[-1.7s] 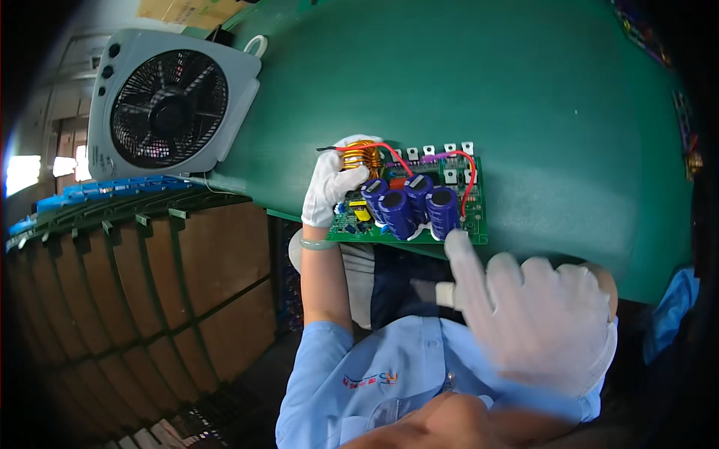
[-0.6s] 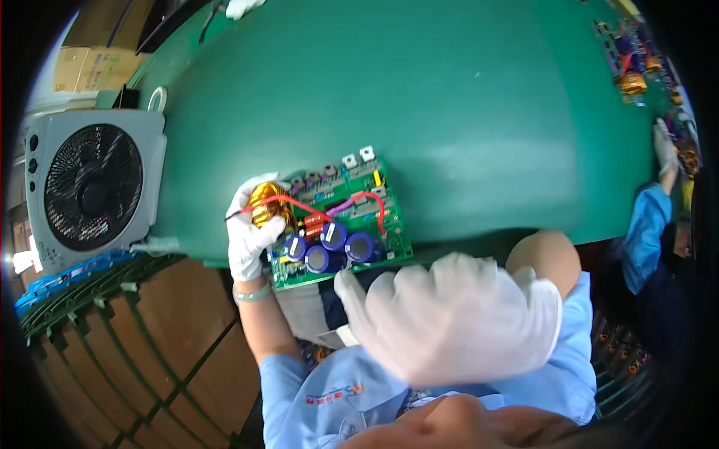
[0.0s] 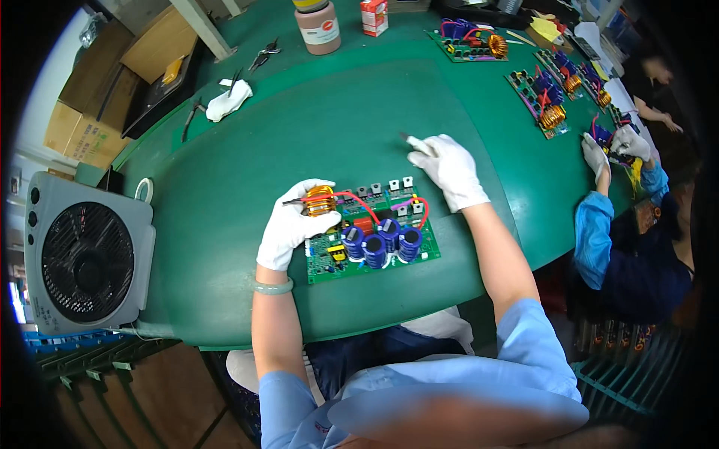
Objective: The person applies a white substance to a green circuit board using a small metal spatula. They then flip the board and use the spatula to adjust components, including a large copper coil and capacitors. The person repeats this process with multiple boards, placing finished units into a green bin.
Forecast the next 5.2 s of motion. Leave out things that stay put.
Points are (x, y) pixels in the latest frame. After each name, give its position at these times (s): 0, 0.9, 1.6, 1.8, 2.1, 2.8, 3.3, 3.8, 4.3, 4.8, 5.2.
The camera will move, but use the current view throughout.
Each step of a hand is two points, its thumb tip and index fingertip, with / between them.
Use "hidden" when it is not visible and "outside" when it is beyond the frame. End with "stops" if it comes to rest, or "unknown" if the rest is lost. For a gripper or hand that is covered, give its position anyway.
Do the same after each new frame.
green circuit board with copper coil and blue capacitors: (368, 232) (350, 187) (365, 187) (357, 187) (364, 198) (369, 218) (367, 219) (365, 220) (366, 226) stops
small metal spatula blade with white handle: (416, 144) (421, 135) (443, 123) (434, 166) (461, 132) (376, 167) (376, 175) (443, 136) (422, 130) (416, 130) (416, 131)
left hand: (339, 218)/(331, 188) (336, 201)/(303, 172) (344, 194)/(314, 175) (340, 194)/(315, 173) (340, 199)/(311, 173) (339, 214)/(325, 179) (336, 214)/(323, 179) (334, 217)/(319, 182) (336, 232)/(319, 189) (332, 232)/(315, 186) (337, 235)/(316, 189)
right hand: (415, 158)/(425, 153) (427, 148)/(433, 130) (452, 155)/(448, 104) (462, 185)/(429, 156) (477, 120)/(459, 115) (393, 162)/(381, 159) (395, 169)/(385, 168) (471, 127)/(460, 123) (445, 125)/(437, 124) (439, 129)/(434, 132) (439, 130)/(434, 133)

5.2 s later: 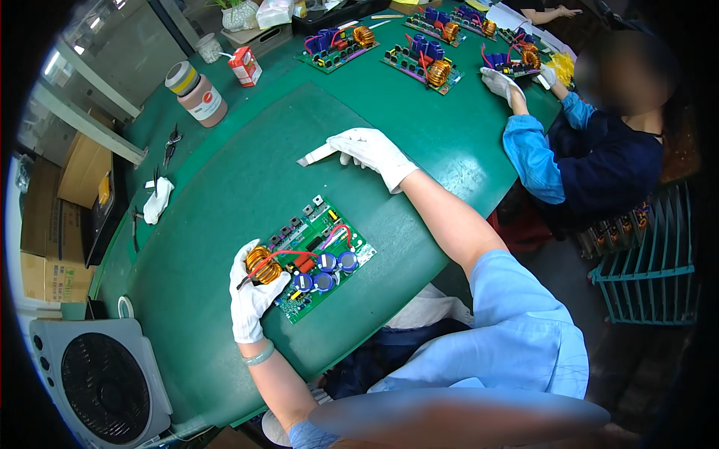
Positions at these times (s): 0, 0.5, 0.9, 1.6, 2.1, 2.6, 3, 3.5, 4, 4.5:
small metal spatula blade with white handle: (317, 155) (316, 156) (316, 155) (314, 156) (317, 156) (307, 153) (312, 148) (341, 141) (338, 141) (338, 149)
right hand: (335, 144)/(335, 149) (335, 145)/(333, 148) (336, 145)/(333, 149) (334, 146)/(333, 149) (335, 146)/(329, 144) (328, 170)/(315, 156) (325, 171)/(314, 158) (344, 173)/(331, 160) (334, 169)/(325, 171) (333, 176)/(326, 179)

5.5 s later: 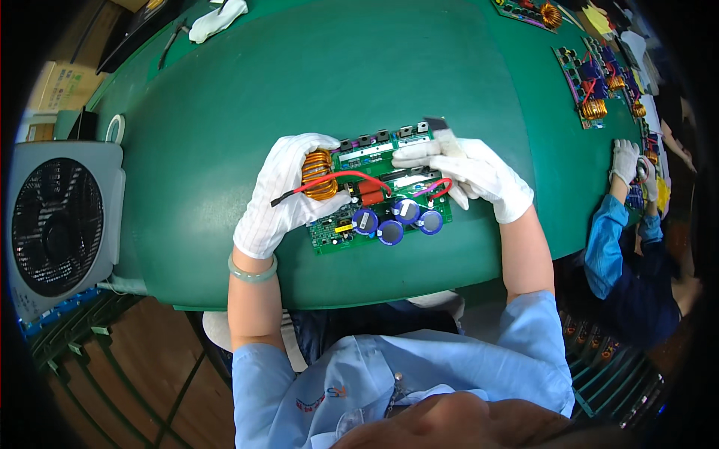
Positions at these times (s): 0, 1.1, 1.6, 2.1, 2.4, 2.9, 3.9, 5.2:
green circuit board with copper coil and blue capacitors: (377, 189) (378, 188) (354, 197) (341, 198) (341, 198) (341, 198) (347, 199) (373, 197)
small metal spatula blade with white handle: (444, 136) (467, 142) (488, 96) (484, 92) (488, 90) (483, 94) (474, 98) (513, 92)
left hand: (344, 195)/(334, 147) (354, 199)/(333, 148) (315, 178)/(315, 149) (293, 152)/(300, 153) (182, 131)/(215, 130) (281, 145)/(291, 130) (305, 182)/(322, 153) (342, 197)/(334, 156)
right hand: (435, 158)/(407, 156) (462, 160)/(435, 157) (468, 103)/(449, 99) (463, 100)/(450, 93) (467, 100)/(452, 94) (462, 102)/(450, 96) (456, 108)/(442, 99) (494, 99)/(465, 86)

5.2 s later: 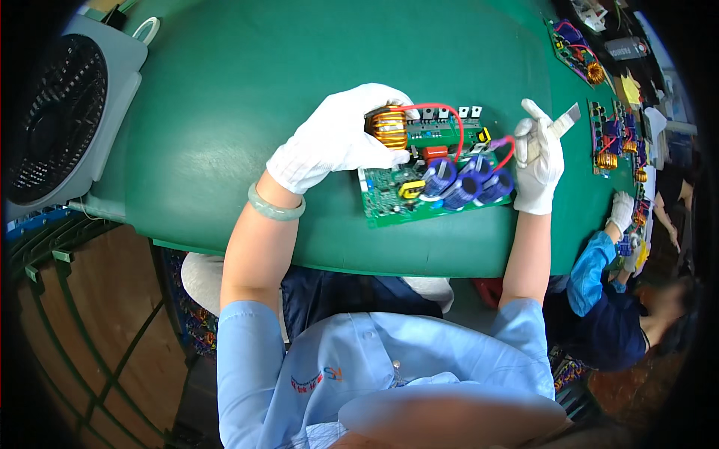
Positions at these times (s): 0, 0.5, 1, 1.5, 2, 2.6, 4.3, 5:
green circuit board with copper coil and blue capacitors: (434, 166) (434, 114) (431, 114) (423, 114) (421, 112) (425, 115) (426, 108) (424, 99)
small metal spatula blade with white handle: (563, 122) (551, 134) (546, 131) (530, 125) (464, 149) (429, 164) (446, 149) (538, 124)
left hand: (401, 158)/(406, 117) (366, 98)/(394, 102) (370, 104)/(398, 104) (356, 94)/(374, 99) (359, 95)/(374, 101) (366, 95)/(382, 100) (365, 88)/(376, 96) (355, 82)/(385, 86)
right hand: (547, 122)/(524, 103) (527, 131)/(511, 110) (523, 128)/(506, 109) (505, 125)/(493, 112) (472, 152)/(474, 126) (448, 172)/(444, 152) (467, 161)/(466, 135) (520, 126)/(513, 114)

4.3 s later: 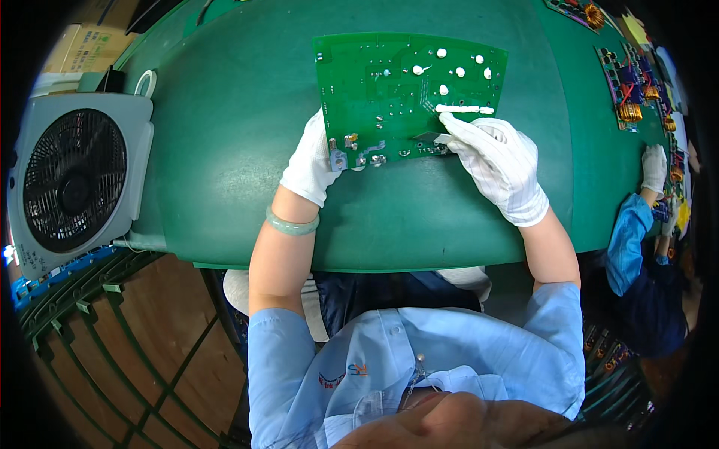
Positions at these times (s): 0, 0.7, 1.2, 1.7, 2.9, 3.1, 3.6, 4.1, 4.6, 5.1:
small metal spatula blade with white handle: (435, 138) (536, 87) (523, 93) (399, 121) (363, 135) (362, 136) (363, 133) (363, 138) (392, 137) (379, 141)
left hand: (344, 95)/(361, 98) (331, 92)/(364, 88) (336, 93)/(376, 86) (347, 91)/(378, 89) (350, 86)/(380, 91) (348, 87)/(379, 91) (349, 87)/(379, 91) (347, 88)/(379, 93) (344, 86)/(376, 87) (342, 91)/(372, 91)
right hand: (463, 145)/(449, 119) (516, 94)/(508, 81) (505, 104)/(494, 90) (437, 126)/(410, 93) (398, 137)/(372, 112) (397, 138)/(372, 114) (402, 138)/(375, 113) (402, 141)/(372, 117) (416, 143)/(407, 127) (402, 146)/(401, 136)

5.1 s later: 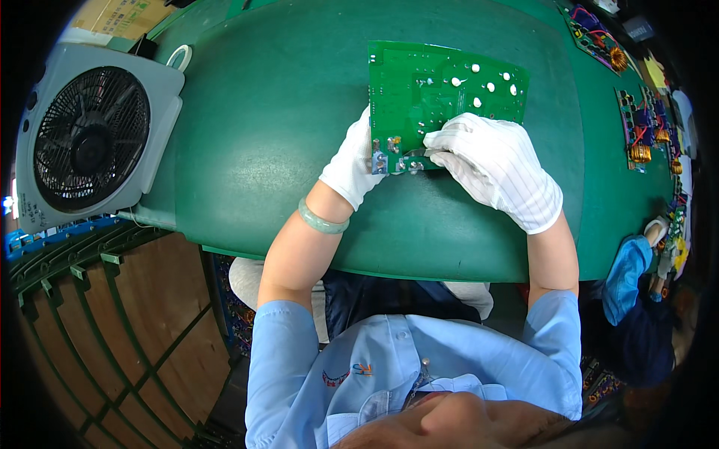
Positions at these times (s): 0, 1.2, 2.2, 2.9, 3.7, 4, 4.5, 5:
small metal spatula blade with white handle: (420, 152) (412, 155) (410, 142) (409, 146) (512, 125) (537, 116) (561, 107) (549, 88)
left hand: (385, 99)/(412, 104) (380, 95)/(423, 96) (380, 95)/(415, 101) (378, 99)/(414, 106) (386, 83)/(431, 75) unknown
right hand: (440, 159)/(441, 150) (445, 165)/(430, 146) (450, 154)/(431, 132) (448, 159)/(428, 137) (507, 134)/(517, 122) (572, 112)/(573, 121) (545, 109)/(536, 98) (546, 106)/(534, 93)

